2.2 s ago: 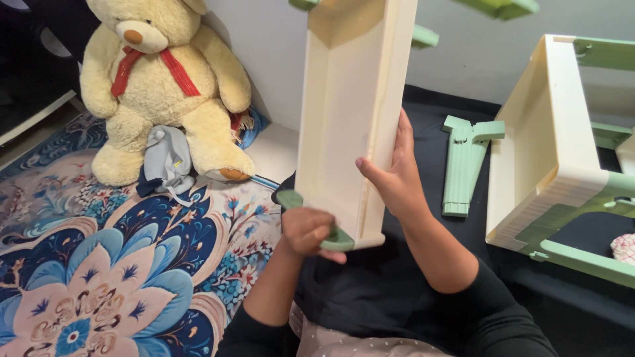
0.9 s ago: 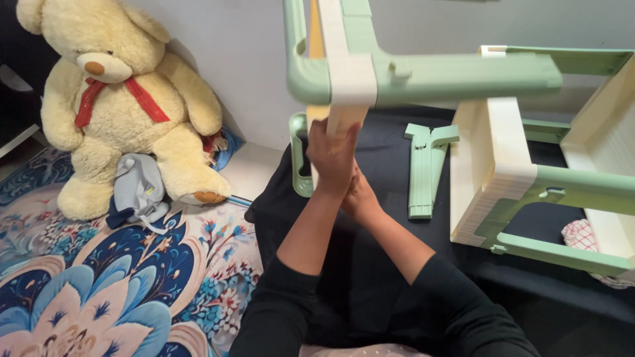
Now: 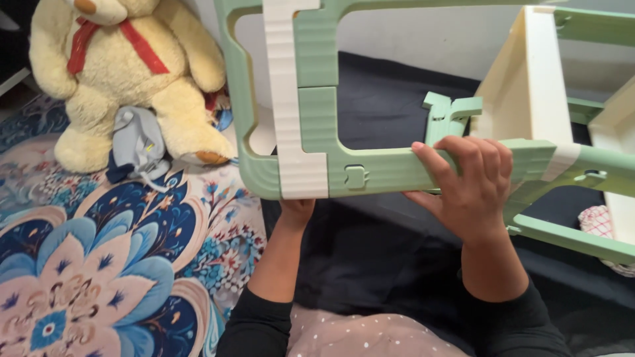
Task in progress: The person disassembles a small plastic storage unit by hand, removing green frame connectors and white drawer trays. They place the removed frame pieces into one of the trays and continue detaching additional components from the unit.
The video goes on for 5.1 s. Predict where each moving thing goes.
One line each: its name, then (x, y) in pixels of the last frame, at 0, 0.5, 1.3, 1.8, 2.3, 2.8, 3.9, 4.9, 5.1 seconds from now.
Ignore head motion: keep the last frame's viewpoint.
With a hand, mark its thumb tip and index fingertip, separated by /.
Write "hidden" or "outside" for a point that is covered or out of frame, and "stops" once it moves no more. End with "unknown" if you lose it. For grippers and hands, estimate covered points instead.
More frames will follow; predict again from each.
white plastic tray: (293, 104) (252, 107) (287, 96) (297, 95) (302, 89) (302, 86) (310, 91) (310, 87) (305, 88)
green L-shaped leg post: (382, 5) (394, 48) (389, 90) (394, 106) (396, 110) (401, 115) (405, 118) (409, 121) (417, 117)
green L-shaped leg post: (417, 169) (394, 176) (380, 176) (381, 178) (374, 176) (374, 177) (375, 178) (378, 182) (379, 181)
green arched handle: (236, 89) (204, 146) (259, 155) (274, 145) (281, 144) (288, 161) (290, 172) (288, 175) (285, 176)
green arched handle: hidden hidden (247, 53) (259, 56) (262, 44) (266, 48) (277, 51) stops
left hand: (312, 173)/(304, 160) (298, 179)/(296, 162) (259, 183)/(241, 169) (291, 127)/(268, 110) (293, 130)/(281, 118) (326, 120)/(322, 105) (326, 120)/(324, 116) (323, 125)/(320, 118) (318, 124)/(315, 117)
right hand: (397, 182)/(418, 145) (374, 185)/(378, 171) (369, 187)/(362, 170) (372, 190)/(364, 172) (354, 172)/(356, 159) (339, 150)/(337, 106) (342, 144)/(339, 115) (355, 147)/(344, 110) (380, 136)/(380, 89)

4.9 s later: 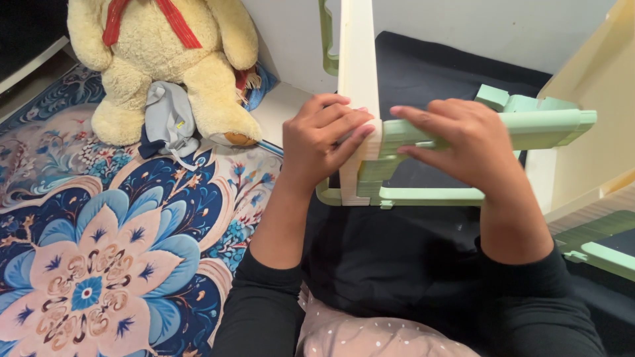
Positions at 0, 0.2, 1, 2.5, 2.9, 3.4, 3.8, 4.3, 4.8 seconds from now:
white plastic tray: (358, 79) (352, 80) (361, 67) (359, 72) (346, 85) (386, 97) (385, 96) (380, 102) (351, 104)
green L-shaped leg post: (481, 132) (491, 127) (566, 81) (486, 129) stops
green L-shaped leg post: (429, 197) (430, 197) (448, 182) (437, 195) (420, 197) (463, 207) (464, 211) (464, 215) (470, 202)
green arched handle: (323, 178) (320, 180) (331, 159) (319, 157) (298, 153) (331, 89) (327, 99) (323, 94) (297, 94)
green arched handle: (326, 32) (324, 30) outside outside (330, 8) hidden hidden hidden hidden
left hand: (368, 125)/(367, 117) (363, 123)/(360, 116) (356, 113)/(354, 105) (346, 145)/(324, 110) (338, 190)/(307, 160) (336, 185)/(314, 134) (343, 198)/(335, 160) (336, 186)/(314, 146) (320, 190)/(306, 148)
right hand: (402, 151)/(395, 108) (433, 140)/(442, 85) (548, 82)/(616, 58) (383, 201)/(389, 168) (375, 207)/(380, 185) (405, 206)/(414, 174) (397, 220)/(413, 180) (401, 223)/(418, 168) (425, 212)/(465, 158)

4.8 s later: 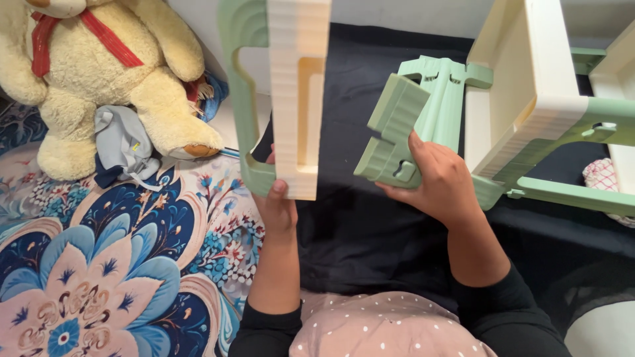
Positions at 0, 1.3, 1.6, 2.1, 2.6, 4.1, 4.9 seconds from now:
white plastic tray: (296, 94) (349, 108) (355, 109) (346, 119) (349, 110) (328, 115) (328, 115)
green L-shaped leg post: (422, 164) (444, 105) (455, 117) stops
green arched handle: (241, 94) (329, 180) (337, 185) (319, 184) (345, 172) (332, 174) (330, 173)
green arched handle: hidden (325, 16) (340, 17) (356, 32) (350, 31) (316, 47) (316, 47)
left hand: (283, 182)/(264, 145) (305, 218)/(305, 202) (303, 224)/(301, 208) (278, 200)/(264, 176) (302, 190)/(288, 163) (378, 189)/(368, 174) (374, 183)/(367, 175)
right hand: (384, 182)/(407, 124) (429, 62)/(445, 55) (418, 175)/(395, 132) (382, 207)/(383, 194) (406, 189)/(405, 173) (398, 180)/(395, 163) (396, 180)/(394, 163)

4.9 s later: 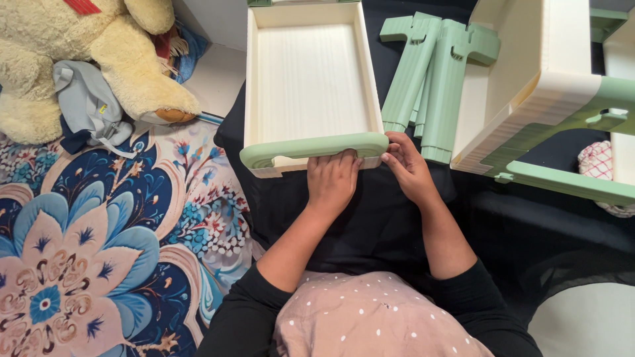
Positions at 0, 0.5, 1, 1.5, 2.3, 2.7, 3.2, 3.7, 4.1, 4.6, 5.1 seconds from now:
green arched handle: (314, 147) (314, 145) (316, 147) (320, 147) (336, 146) (336, 146) (337, 144) (338, 144) (329, 144) (331, 131) (391, 71)
left hand: (359, 158)/(352, 149) (359, 158)/(351, 144) (335, 187)/(337, 170) (264, 169)/(251, 147) (283, 171)/(268, 156) (284, 171)/(269, 156) (287, 172)/(270, 156) (284, 171)/(268, 155) (274, 170)/(262, 152) (273, 165)/(258, 145) (346, 151)/(337, 124)
right hand: (383, 155)/(381, 137) (383, 155)/(382, 138) (386, 157)/(391, 139) (296, 186)/(293, 161) (298, 170)/(305, 163) (297, 171)/(304, 162) (301, 171)/(307, 165) (326, 185)/(325, 183) (398, 153)/(405, 128) (400, 146)/(411, 123) (413, 137)/(448, 102)

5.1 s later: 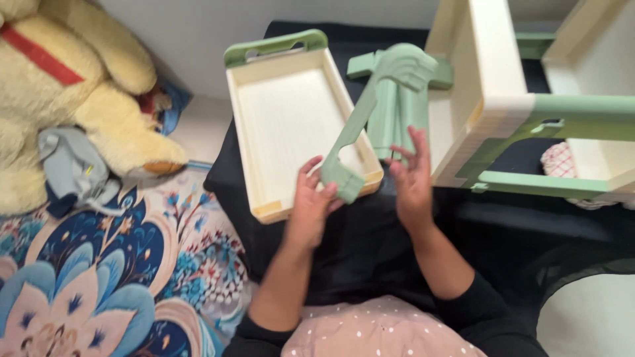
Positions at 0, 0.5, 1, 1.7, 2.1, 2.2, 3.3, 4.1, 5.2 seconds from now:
white plastic tray: (296, 129) (296, 129) (296, 129) (296, 130) (300, 130) (294, 139) (261, 168) (245, 147) (293, 127)
green arched handle: (365, 109) (411, 95) (407, 98) (421, 111) stops
green arched handle: (276, 44) (276, 44) (276, 44) (272, 47) (272, 46) (264, 53) (160, 140) (164, 201) (307, 189)
left hand: (334, 184)/(322, 159) (403, 149)/(389, 124) (407, 158)/(393, 129) (314, 202)/(303, 182) (295, 219)/(287, 199) (291, 226)/(283, 206) (238, 220)/(224, 207) (218, 237)/(181, 230) (350, 206)/(341, 197)
right hand: (393, 164)/(420, 130) (398, 157)/(410, 128) (394, 162)/(413, 134) (371, 192)/(367, 172) (340, 202)/(332, 180) (345, 206)/(338, 179) (335, 242)/(333, 222) (271, 229)/(253, 197) (369, 206)/(370, 189)

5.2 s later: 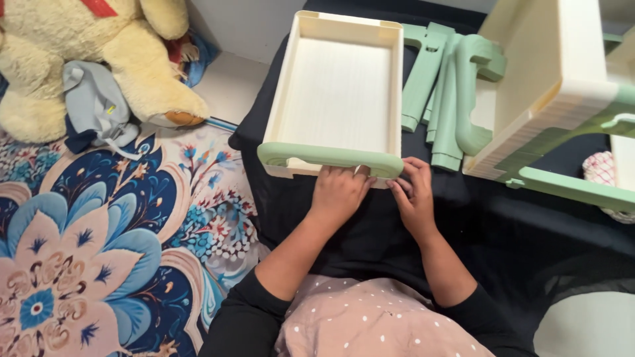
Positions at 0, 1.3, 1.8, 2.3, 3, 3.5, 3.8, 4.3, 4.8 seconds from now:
green arched handle: (329, 156) (325, 149) (325, 148) (329, 152) (349, 145) (350, 144) (348, 145) (333, 144) (356, 134)
left hand: (372, 178)/(364, 168) (369, 162)/(362, 156) (370, 161)/(360, 153) (271, 181)/(245, 163) (295, 178)/(284, 163) (297, 177)/(285, 167) (294, 177)/(283, 164) (272, 169)/(266, 155) (294, 189)/(285, 163)
right hand: (390, 182)/(395, 164) (390, 162)/(391, 145) (391, 161)/(391, 144) (359, 194)/(351, 184) (319, 178)/(321, 169) (316, 175)/(322, 170) (337, 182)/(333, 169) (396, 149)/(402, 128) (438, 123)/(440, 99)

